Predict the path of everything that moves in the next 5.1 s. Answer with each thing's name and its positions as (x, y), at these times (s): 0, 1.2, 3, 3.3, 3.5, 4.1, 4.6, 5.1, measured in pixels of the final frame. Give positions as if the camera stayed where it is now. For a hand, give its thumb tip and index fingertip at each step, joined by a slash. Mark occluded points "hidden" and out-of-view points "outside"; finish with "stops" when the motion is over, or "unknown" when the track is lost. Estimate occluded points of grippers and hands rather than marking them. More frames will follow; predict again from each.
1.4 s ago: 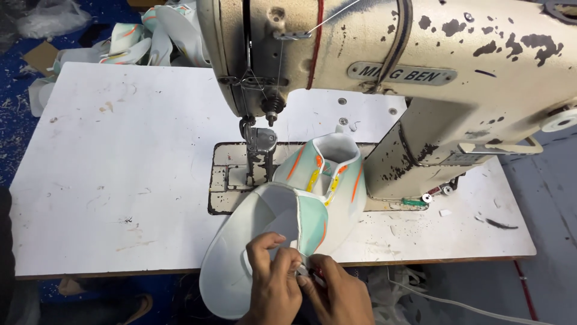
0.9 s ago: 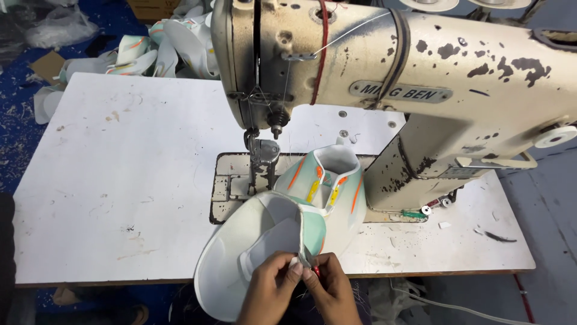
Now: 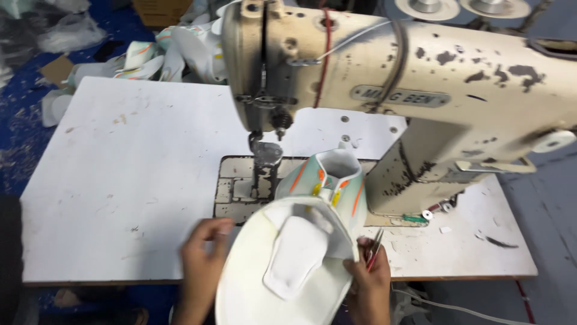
white and mint shoe upper: (287, 262) hidden hidden hidden hidden (283, 277) (276, 273) (276, 278)
red-handled thread snips: (374, 251) (338, 301) (340, 283) (342, 275) (354, 265) (369, 259) (332, 277) (332, 273)
right hand: (349, 264)/(362, 244) (337, 304)/(338, 293) (325, 286)/(331, 284) (334, 278)/(333, 281) (352, 269)/(349, 274) (349, 255)/(346, 262) (338, 279)/(329, 279) (334, 275)/(328, 283)

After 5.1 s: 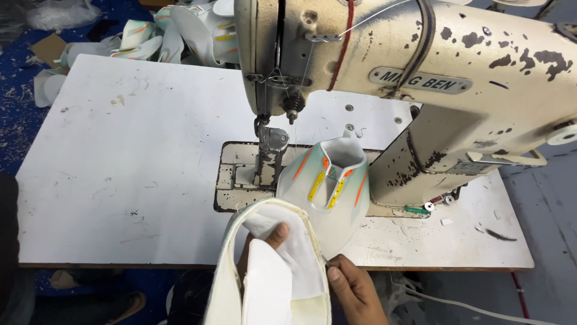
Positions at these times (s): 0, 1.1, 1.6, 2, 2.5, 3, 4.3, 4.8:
white and mint shoe upper: (270, 269) (221, 262) (291, 271) (290, 235) (298, 266) (290, 282) hidden hidden
red-handled thread snips: (328, 265) (344, 251) (365, 256) (384, 260) (386, 263) (368, 257) (356, 233) (368, 213)
left hand: (265, 286)/(261, 269) (237, 230)/(233, 214) (237, 191)/(233, 171) (239, 204)/(236, 185) (267, 275)/(270, 236) (298, 255)/(296, 247) unknown
right hand: (330, 268)/(324, 276) (338, 257)/(333, 253) (368, 242)/(359, 250) (352, 262)/(362, 242) (366, 255)/(374, 245) (347, 257)/(365, 244) (359, 244)/(358, 239) (359, 206)/(356, 200)

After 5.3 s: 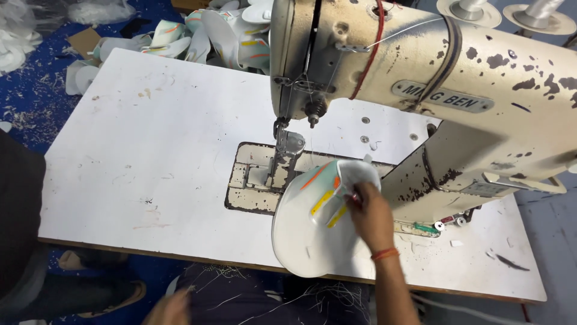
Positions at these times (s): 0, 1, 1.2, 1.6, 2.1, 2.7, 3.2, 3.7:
white and mint shoe upper: (323, 215) (337, 210) stops
red-handled thread snips: (354, 196) (339, 231) (339, 233) (336, 233) (331, 225) (333, 228) (344, 230) (331, 230)
left hand: (201, 286)/(203, 278) (318, 219)/(322, 214) (301, 203)/(294, 198) (322, 212)/(322, 211) (311, 215)/(314, 211) (296, 209)/(292, 204) (318, 219)/(320, 207) (317, 214)/(317, 213)
right hand: (347, 197)/(355, 187) (338, 241)/(348, 239) (338, 238)/(350, 239) (332, 240)/(345, 235) (332, 234)/(340, 231) (333, 235)/(342, 231) (345, 236)/(350, 233) (330, 240)/(341, 234)

